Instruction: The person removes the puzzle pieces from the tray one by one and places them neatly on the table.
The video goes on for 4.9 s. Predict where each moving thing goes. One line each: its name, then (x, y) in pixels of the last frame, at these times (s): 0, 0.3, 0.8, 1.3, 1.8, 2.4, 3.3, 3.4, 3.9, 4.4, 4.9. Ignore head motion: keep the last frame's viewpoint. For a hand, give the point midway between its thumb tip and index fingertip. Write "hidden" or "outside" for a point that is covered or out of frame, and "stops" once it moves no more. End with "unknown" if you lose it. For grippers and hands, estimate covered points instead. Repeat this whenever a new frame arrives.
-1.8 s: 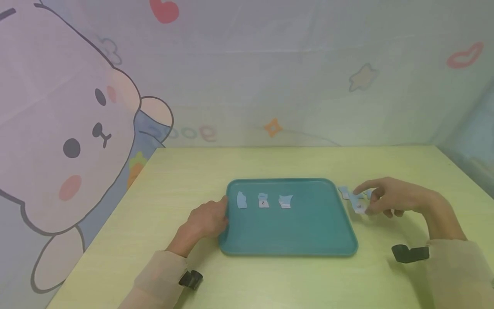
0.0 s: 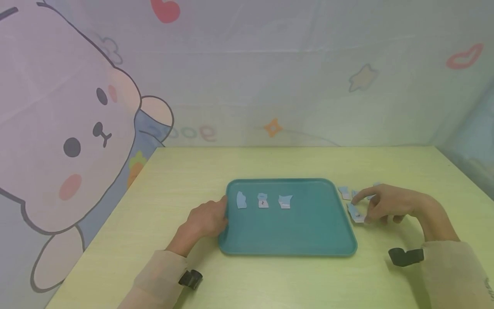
right hand: (349, 209) (349, 210) (348, 200) (335, 190) (328, 184) (319, 186) (298, 189) (296, 189) (291, 192) (286, 194) (284, 197)

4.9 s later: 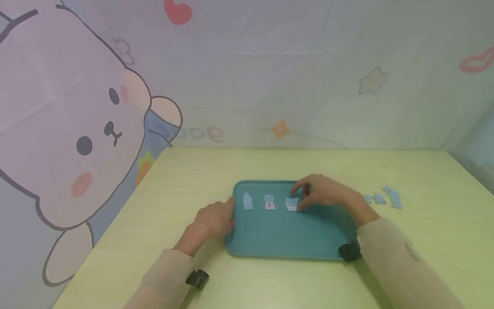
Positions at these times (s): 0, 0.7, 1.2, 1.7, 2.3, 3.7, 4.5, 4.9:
wide blue and white puzzle piece: (292, 204) (291, 204) (291, 204) (293, 202) (300, 200) (323, 208) (332, 206) (343, 206)
right hand: (290, 200) (289, 201) (289, 201) (291, 200) (298, 199) (319, 206) (329, 206) (338, 206)

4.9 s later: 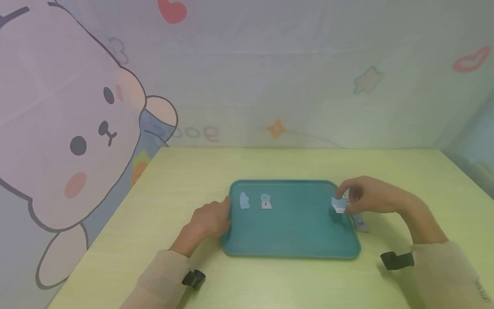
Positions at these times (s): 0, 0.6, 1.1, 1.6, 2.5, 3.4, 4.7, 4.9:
wide blue and white puzzle piece: (339, 205) (356, 207) (364, 211) (369, 214) (371, 219) stops
right hand: (334, 204) (350, 205) (357, 208) (361, 211) (364, 213) (342, 190) (298, 186) (294, 185)

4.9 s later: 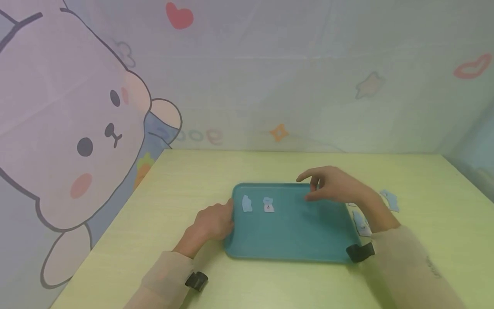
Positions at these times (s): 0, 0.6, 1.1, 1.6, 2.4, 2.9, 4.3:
right hand: (296, 189) (286, 191) (279, 194) (274, 196) (267, 201) stops

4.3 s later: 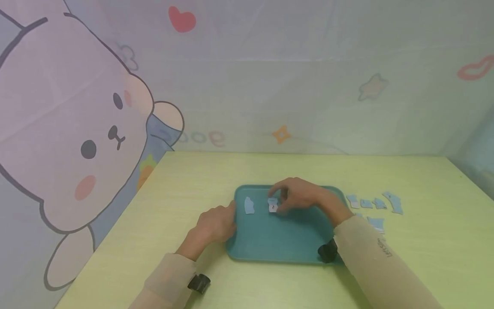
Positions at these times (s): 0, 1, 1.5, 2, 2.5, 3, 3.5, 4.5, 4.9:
puzzle piece with red mark: (272, 204) (286, 204) (296, 210) (302, 212) (311, 220) (317, 219) (330, 213) (353, 218) (363, 218)
right hand: (269, 201) (283, 201) (291, 207) (298, 210) (306, 216) (310, 216) (323, 211) (345, 213) (354, 214)

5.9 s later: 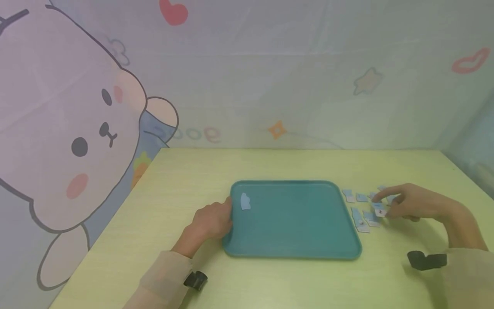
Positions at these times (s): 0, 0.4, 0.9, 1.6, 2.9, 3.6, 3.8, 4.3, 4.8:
puzzle piece with red mark: (380, 209) (384, 213) (388, 220) (387, 223) stops
right hand: (369, 205) (375, 208) (376, 214) (375, 215) (343, 196) (307, 190) (296, 192) (273, 194) (259, 196)

